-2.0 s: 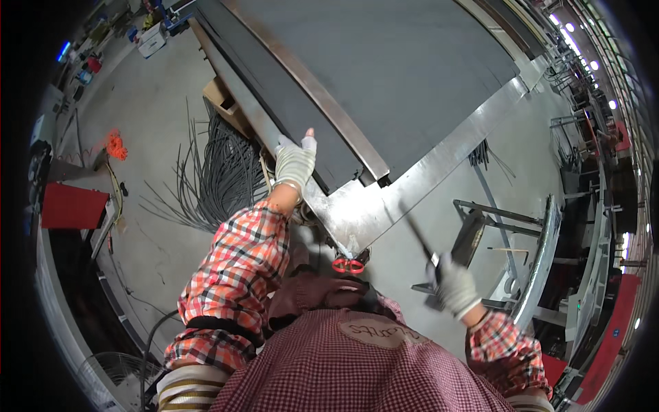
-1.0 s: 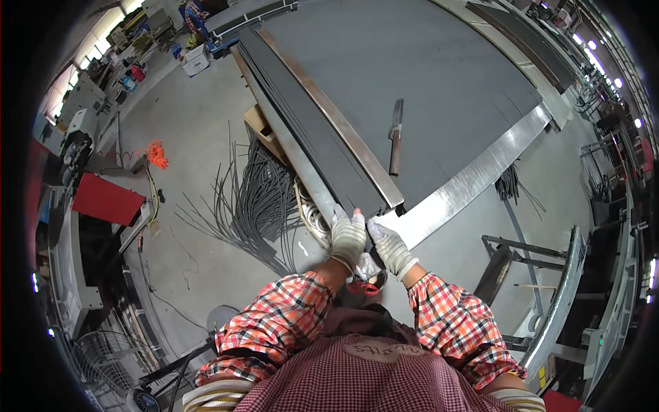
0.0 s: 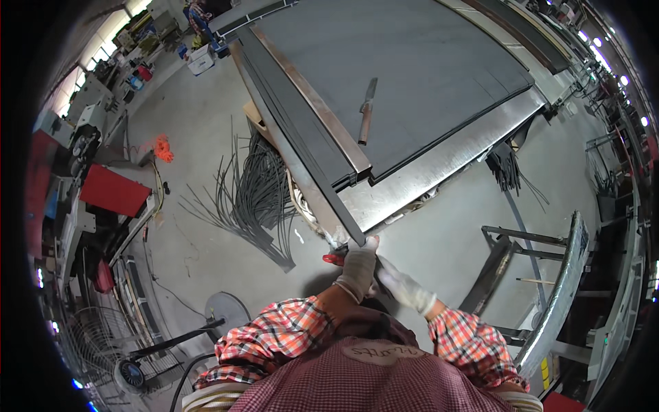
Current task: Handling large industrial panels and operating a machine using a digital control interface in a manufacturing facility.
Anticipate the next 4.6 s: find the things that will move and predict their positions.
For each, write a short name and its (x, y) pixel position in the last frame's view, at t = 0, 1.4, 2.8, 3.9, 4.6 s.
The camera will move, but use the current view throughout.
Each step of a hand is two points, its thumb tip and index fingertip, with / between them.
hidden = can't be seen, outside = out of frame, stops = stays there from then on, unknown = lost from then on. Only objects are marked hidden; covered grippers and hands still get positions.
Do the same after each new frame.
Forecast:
bundle of gray foam strips: (299, 149) (429, 319) (467, 124) (456, 109) (477, 129)
left hand: (379, 245)/(371, 240) (378, 259)/(385, 239) (498, 168)/(501, 170) (496, 153)/(513, 151) (482, 156)/(500, 145)
right hand: (380, 276)/(378, 257) (482, 404)/(502, 372) (512, 225)/(524, 194) (532, 197)/(538, 161) (539, 231)/(540, 193)

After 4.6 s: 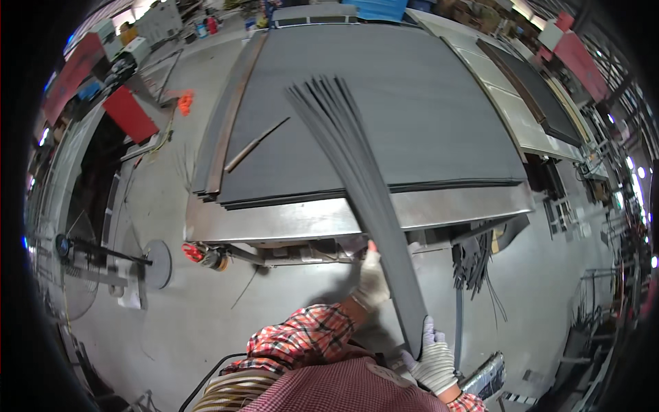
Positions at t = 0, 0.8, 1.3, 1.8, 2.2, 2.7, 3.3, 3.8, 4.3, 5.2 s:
bundle of gray foam strips: (373, 206) (388, 227) (391, 227) (397, 204) (398, 216) (393, 228) (400, 232) (389, 206) (396, 212) (409, 226)
left hand: (370, 239)/(410, 238) (369, 211)/(406, 211) (372, 235)/(412, 236) (392, 234)/(434, 239) (372, 216)/(418, 221) (376, 208)/(409, 207) (378, 204)/(409, 205) (398, 275)/(398, 257) (400, 230)/(425, 235) (384, 208)/(421, 214)
right hand: (404, 357)/(436, 317) (413, 386)/(446, 354) (407, 378)/(438, 348) (411, 336)/(445, 304) (404, 359)/(443, 323) (408, 384)/(442, 354) (410, 392)/(443, 364) (404, 329)/(434, 298) (399, 337)/(436, 307) (408, 360)/(442, 329)

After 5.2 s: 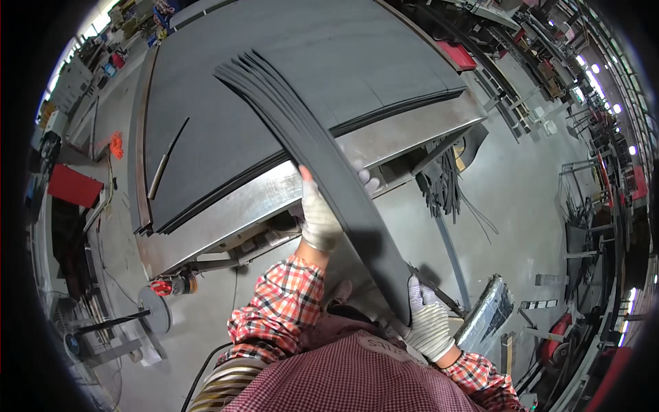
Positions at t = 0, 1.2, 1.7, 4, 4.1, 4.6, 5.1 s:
bundle of gray foam strips: (336, 180) (329, 197) (383, 170) (480, 80) (480, 78) (484, 61) (508, 95)
left hand: (301, 171)/(346, 162) (285, 171)/(329, 157) (306, 95)/(360, 82) (413, 14)/(422, 25) (418, 18)/(425, 28) (459, 12)/(463, 25) (475, 50)/(467, 56)
right hand: (392, 320)/(416, 278) (416, 345)/(437, 309) (443, 339)/(469, 305) (533, 168)/(529, 155) (534, 171)/(529, 156) (541, 196)/(536, 178) (567, 227)/(552, 216)

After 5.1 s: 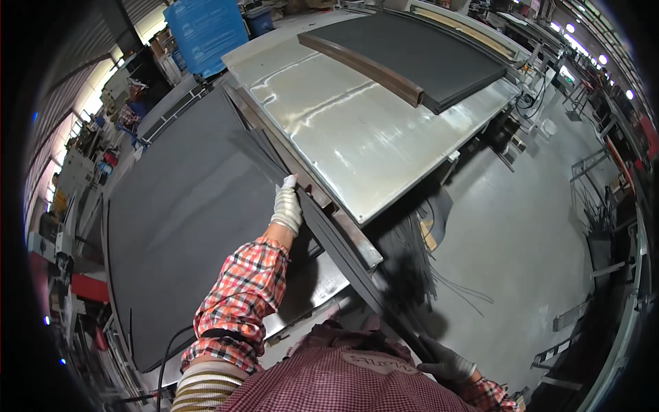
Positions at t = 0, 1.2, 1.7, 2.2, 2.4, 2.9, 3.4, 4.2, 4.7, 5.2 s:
bundle of gray foam strips: (321, 229) (375, 278) (369, 275) (353, 263) (349, 253) (344, 249) (340, 239) (344, 241) hidden hidden
left hand: (292, 173)/(295, 176) (394, 273)/(394, 254) (398, 288)/(394, 286) (386, 271)/(380, 268) (387, 271)/(382, 269) (386, 273)/(380, 267) (389, 274)/(383, 270) (372, 284)/(370, 264) (384, 279)/(373, 264) (298, 401)/(288, 399)
right hand: (419, 366)/(419, 341) (423, 358)/(425, 338) (416, 351)/(415, 332) (390, 325)/(390, 308) (385, 311)/(386, 301) (382, 316)/(389, 295) (387, 306)/(391, 293) (391, 277)/(397, 264) (405, 250)/(403, 238) (297, 307)/(284, 288)

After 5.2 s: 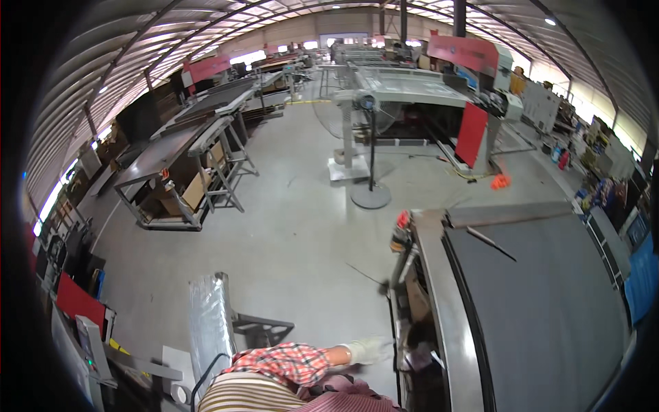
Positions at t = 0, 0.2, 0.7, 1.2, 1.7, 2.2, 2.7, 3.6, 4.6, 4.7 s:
large gray foam sheet: hidden hidden (80, 234) (80, 234) (80, 234) (80, 234) (80, 234) (80, 234) (70, 250) (71, 253)
left hand: (390, 356)/(395, 342) (357, 335)/(358, 325) (277, 280)/(275, 282) (218, 244)/(218, 248) (177, 252)/(181, 257) (129, 226)/(131, 233) (116, 247)/(119, 251) (97, 270)/(105, 275) (81, 248)/(84, 250) (79, 238)/(82, 238)
right hand: outside (513, 339)/(523, 323) (356, 195)/(356, 192) (312, 231)/(313, 231) (227, 216)/(230, 216) (165, 207)/(166, 207) (126, 204)/(127, 204) (113, 208)/(113, 207) (83, 241)/(85, 243) (90, 248)/(92, 250)

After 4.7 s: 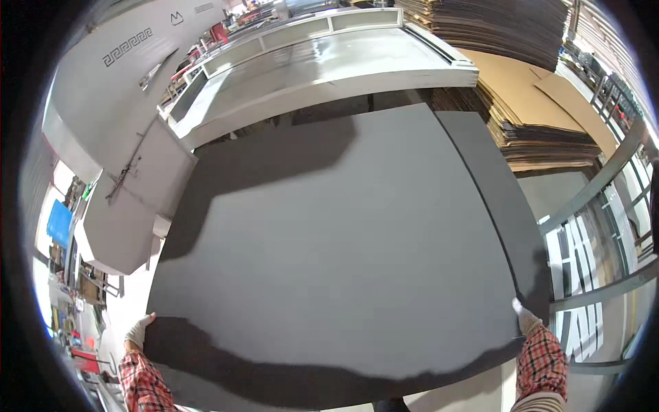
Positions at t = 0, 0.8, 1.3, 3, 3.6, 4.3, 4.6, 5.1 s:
large gray foam sheet: (335, 247) (337, 368) outside hidden hidden hidden hidden hidden
left hand: (153, 315)/(158, 323) (169, 356)/(167, 348) outside unknown
right hand: (516, 308)/(513, 308) (541, 378)/(537, 366) outside outside unknown

